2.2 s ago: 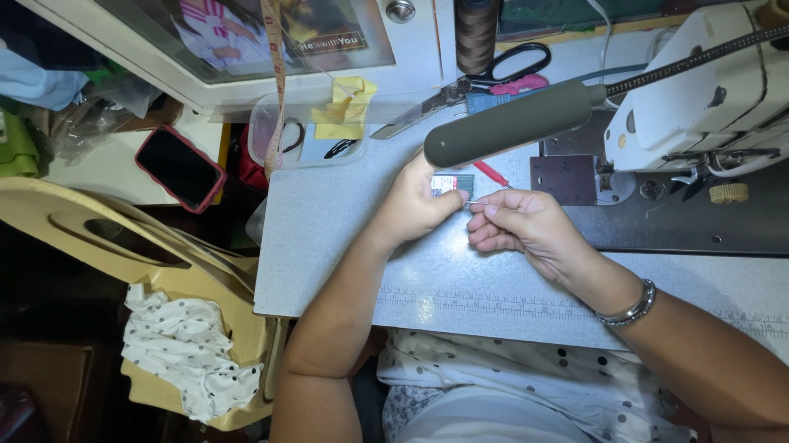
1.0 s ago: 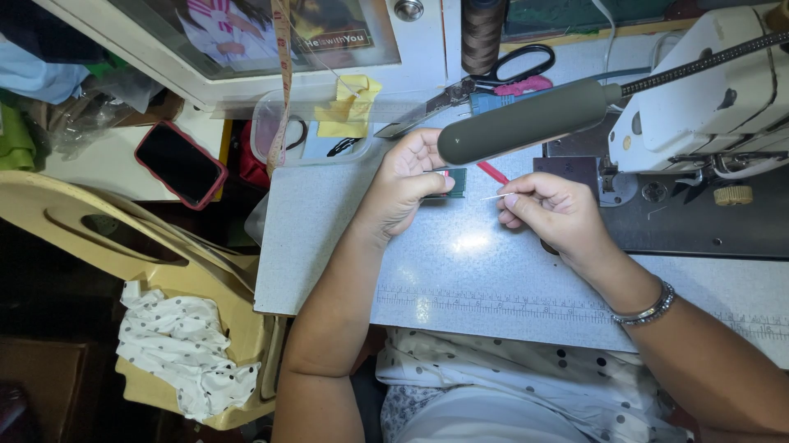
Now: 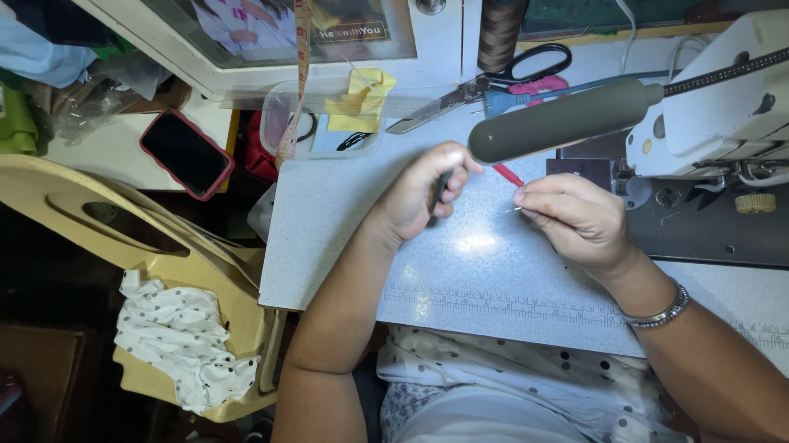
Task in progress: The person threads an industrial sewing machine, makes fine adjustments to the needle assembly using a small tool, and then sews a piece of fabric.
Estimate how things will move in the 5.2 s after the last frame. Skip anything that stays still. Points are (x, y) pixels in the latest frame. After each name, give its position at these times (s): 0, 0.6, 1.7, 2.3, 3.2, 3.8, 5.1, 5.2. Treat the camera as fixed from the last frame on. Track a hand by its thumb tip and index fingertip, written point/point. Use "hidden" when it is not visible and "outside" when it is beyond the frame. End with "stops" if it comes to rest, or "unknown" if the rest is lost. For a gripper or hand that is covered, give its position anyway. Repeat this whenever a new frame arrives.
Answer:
small green needle packet: (441, 187) (469, 196) (463, 190) (465, 190) (468, 193) (450, 179) (442, 150) (435, 146)
sewing machine needle: (513, 209) (512, 203) (510, 196) (510, 196) (507, 199) (508, 197) (495, 212) (493, 212)
left hand: (457, 164)/(479, 164) (497, 211)/(502, 209) (485, 198)/(492, 199) (486, 203)/(498, 199) (486, 203)/(493, 204) (459, 151)/(474, 153) (432, 139)/(444, 125) (424, 135)/(436, 122)
right hand: (520, 199)/(516, 201) (523, 191)/(518, 194) (527, 182)/(523, 190) (526, 183)/(522, 188) (520, 186)/(516, 193) (521, 181)/(515, 187) (509, 205)/(506, 204) (509, 205)/(506, 205)

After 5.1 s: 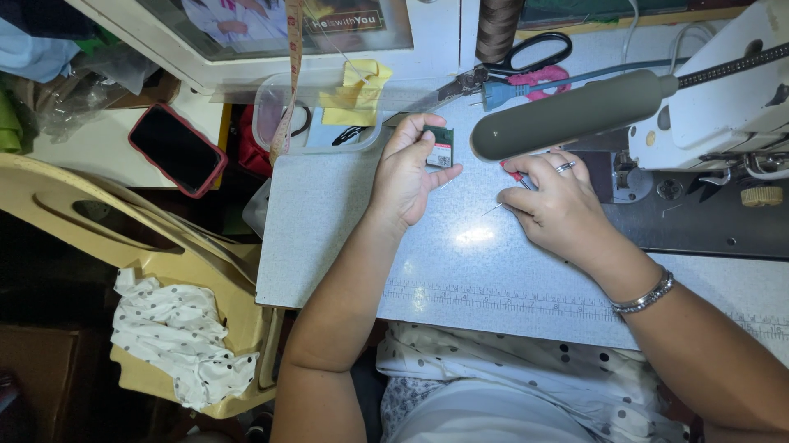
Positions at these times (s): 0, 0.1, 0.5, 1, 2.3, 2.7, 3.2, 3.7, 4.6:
small green needle packet: (439, 146) (432, 143) (422, 134) (434, 129) (427, 135) (454, 146) (450, 137) (462, 137) (461, 153)
sewing machine needle: (454, 183) (454, 183) (454, 183) hidden hidden (470, 163) (472, 154) hidden hidden
left hand: (428, 136)/(441, 121) (421, 132)/(432, 118) (415, 126)/(424, 108) (428, 133)/(432, 94) (419, 135)/(435, 120) (448, 151)/(463, 150) (456, 139)/(461, 141) (467, 141)/(467, 137) (466, 151)/(475, 153)
right hand: (508, 202)/(505, 201) (508, 202)/(504, 202) (489, 189)/(485, 187) (471, 176)/(465, 171) (469, 174)/(476, 182) (474, 160)/(488, 178) (464, 160)/(472, 161) (478, 135)/(481, 132) (511, 114)/(498, 122)

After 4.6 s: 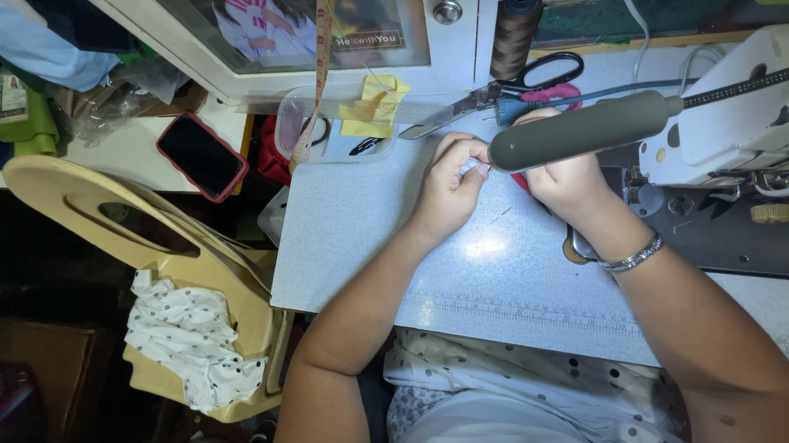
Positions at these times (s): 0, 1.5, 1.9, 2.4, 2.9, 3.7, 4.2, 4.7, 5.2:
small green needle packet: (476, 164) (473, 156) (469, 156) (481, 163) (476, 161) (648, 238) outside outside outside
left hand: (481, 162)/(489, 163) (474, 167)/(468, 142) (467, 162)/(460, 134) (481, 164)/(477, 142) (481, 154)/(489, 154) (497, 170)/(502, 155) (502, 175)/(505, 166) (506, 207)/(501, 197) (503, 212)/(502, 220)
right hand: (526, 127)/(513, 134) (494, 138)/(496, 150) (478, 143)/(485, 154) (489, 135)/(503, 158) (484, 135)/(494, 155) (652, 243)/(652, 231) outside outside (569, 217)/(563, 215)

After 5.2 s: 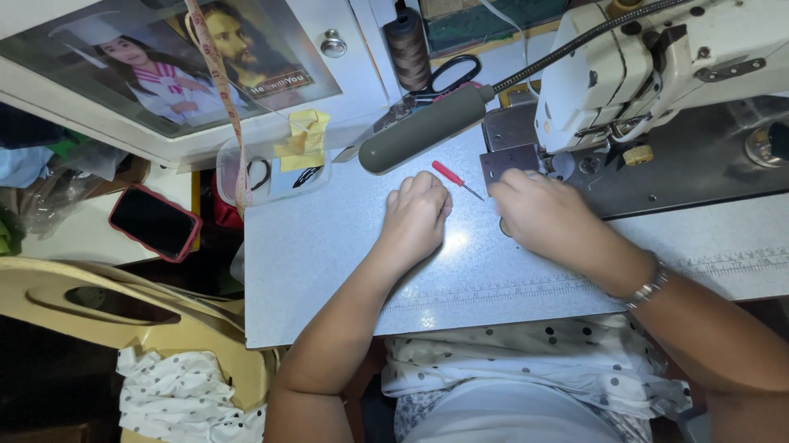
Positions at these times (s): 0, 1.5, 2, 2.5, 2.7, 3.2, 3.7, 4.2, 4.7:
left hand: (444, 210)/(444, 218) (439, 178)/(440, 173) (445, 180)/(440, 171) (434, 172)/(434, 173) stops
right hand: (499, 201)/(495, 200) (445, 193)/(446, 191) (455, 191)/(456, 196) (454, 197)/(450, 194) (455, 197)/(451, 193) (455, 193)/(451, 192) stops

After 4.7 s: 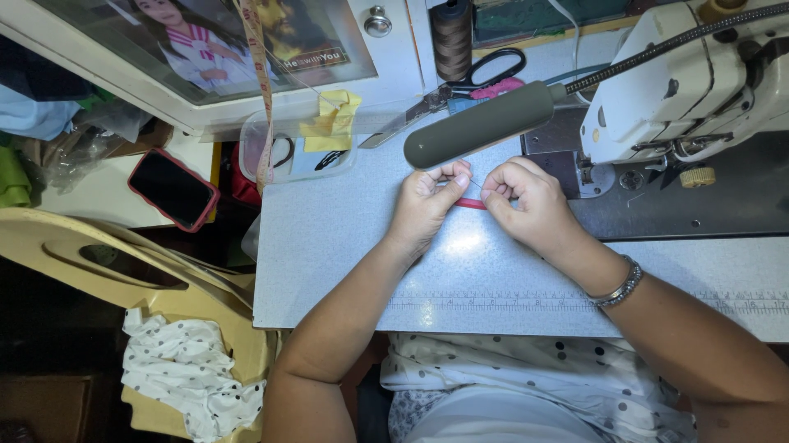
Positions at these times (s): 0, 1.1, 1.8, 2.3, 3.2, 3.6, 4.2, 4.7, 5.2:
sewing machine needle: (476, 185) (478, 184) (477, 186) (479, 188) (592, 164) (589, 167) (586, 172) (590, 174) (591, 176)
left hand: (467, 175)/(466, 173) (471, 177)/(471, 177) (471, 177)/(472, 178) (482, 182)/(481, 183) (581, 172)/(576, 177) (585, 170)/(577, 176) (586, 172)/(576, 183) (588, 171)/(588, 172) (586, 170)/(588, 173)
right hand: (488, 192)/(487, 193) (488, 191)/(487, 193) (490, 195)/(481, 191) (488, 196)/(482, 194) (633, 230)/(622, 223) (589, 173)/(598, 175) (583, 181)/(591, 177) (602, 180)/(601, 174) (613, 186)/(600, 172)

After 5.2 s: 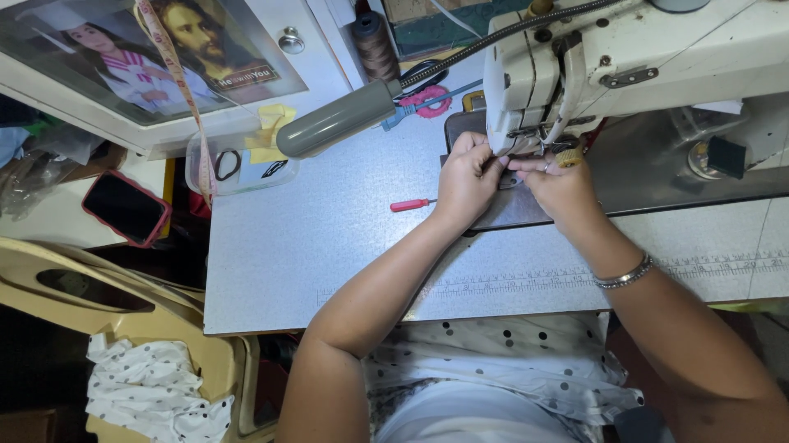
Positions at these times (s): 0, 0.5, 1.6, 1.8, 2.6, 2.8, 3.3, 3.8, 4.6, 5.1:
left hand: (501, 158)/(504, 161) (502, 157)/(503, 163) (488, 169)/(486, 143) (489, 169)/(486, 141) (492, 175)/(486, 137) (492, 177)/(483, 139) (486, 174)/(473, 132) (484, 172)/(473, 129) (489, 175)/(477, 135) (486, 174)/(484, 133)
right hand: (528, 171)/(517, 160) (531, 171)/(515, 163) (523, 176)/(513, 163) (521, 174)/(514, 158) (525, 172)/(509, 152) (526, 175)/(511, 153) (525, 176)/(547, 127) (529, 174)/(557, 120) (523, 176)/(529, 137) (536, 168)/(539, 153)

